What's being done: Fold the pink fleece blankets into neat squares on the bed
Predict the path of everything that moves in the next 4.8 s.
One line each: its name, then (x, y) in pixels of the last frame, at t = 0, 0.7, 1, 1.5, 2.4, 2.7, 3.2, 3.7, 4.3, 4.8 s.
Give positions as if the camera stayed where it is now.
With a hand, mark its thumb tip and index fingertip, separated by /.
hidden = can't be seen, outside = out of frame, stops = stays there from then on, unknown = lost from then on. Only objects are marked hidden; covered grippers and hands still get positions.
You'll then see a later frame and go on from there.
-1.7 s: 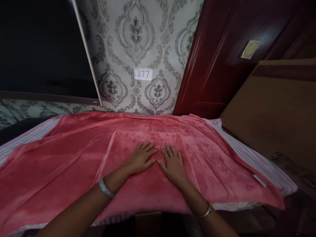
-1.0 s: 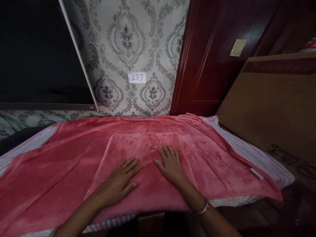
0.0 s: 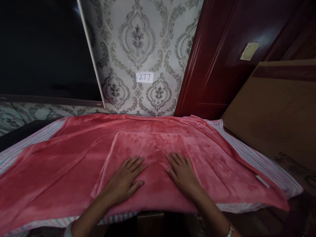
left hand: (142, 182)/(148, 165) (141, 182)/(148, 164) (145, 186)/(151, 167) (148, 188)/(154, 170) (148, 187)/(154, 169) (150, 189)/(155, 171) (155, 194)/(161, 174) (156, 196)/(159, 174) (148, 199)/(155, 178) (137, 186)/(142, 169)
right hand: (167, 168)/(165, 156) (171, 170)/(170, 157) (172, 170)/(170, 157) (171, 171)/(169, 159) (164, 179)/(161, 162) (164, 179)/(161, 162) (165, 180)/(161, 164) (163, 182)/(157, 165) (159, 185)/(154, 168) (157, 187)/(154, 170)

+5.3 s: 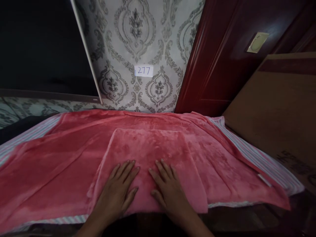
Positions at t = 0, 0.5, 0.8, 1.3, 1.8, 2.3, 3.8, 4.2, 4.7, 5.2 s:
left hand: (135, 185)/(140, 168) (135, 186)/(140, 169) (135, 186)/(140, 169) (126, 181)/(130, 166) (126, 181)/(130, 166) (127, 182)/(130, 166) (151, 190)/(157, 171) (150, 189)/(156, 171) (150, 191)/(155, 172) (135, 135)/(134, 129)
right hand: (153, 190)/(148, 170) (150, 191)/(146, 171) (149, 191)/(146, 171) (149, 191)/(145, 171) (155, 192)/(150, 172) (160, 188)/(154, 171) (175, 176)/(172, 162) (172, 162)/(170, 150) (164, 136)/(165, 131) (164, 137)/(165, 132)

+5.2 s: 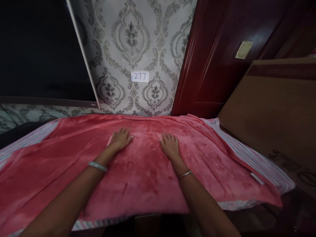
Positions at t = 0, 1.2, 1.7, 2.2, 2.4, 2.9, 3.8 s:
folded pink fleece blanket: (143, 168) (143, 170) (144, 168) (144, 165) (145, 125) (146, 156) (145, 155)
left hand: (132, 138)/(130, 133) (121, 136)/(116, 135) unknown
right hand: (160, 140)/(161, 135) (171, 138)/(176, 136) (173, 136)/(175, 137) (177, 124)/(177, 125) (186, 104)/(189, 101) (189, 175)/(186, 166) (161, 135)/(161, 134)

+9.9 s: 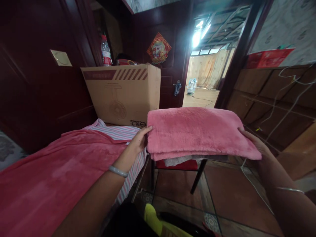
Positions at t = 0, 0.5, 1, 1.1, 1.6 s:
folded pink fleece blanket: (197, 134) (165, 137) (165, 137) (165, 137) hidden
left hand: (154, 127)/(155, 128) (140, 145)/(142, 144) outside/(41, 232) outside unknown

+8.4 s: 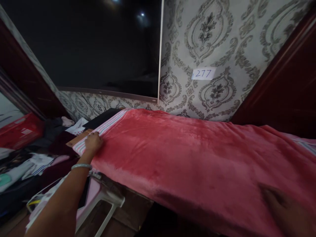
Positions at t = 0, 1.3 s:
large coral-pink fleece blanket: (202, 161) (181, 152)
left hand: (100, 138)/(99, 134) (131, 110)/(128, 111)
right hand: (264, 188)/(258, 188) (188, 139)/(185, 139)

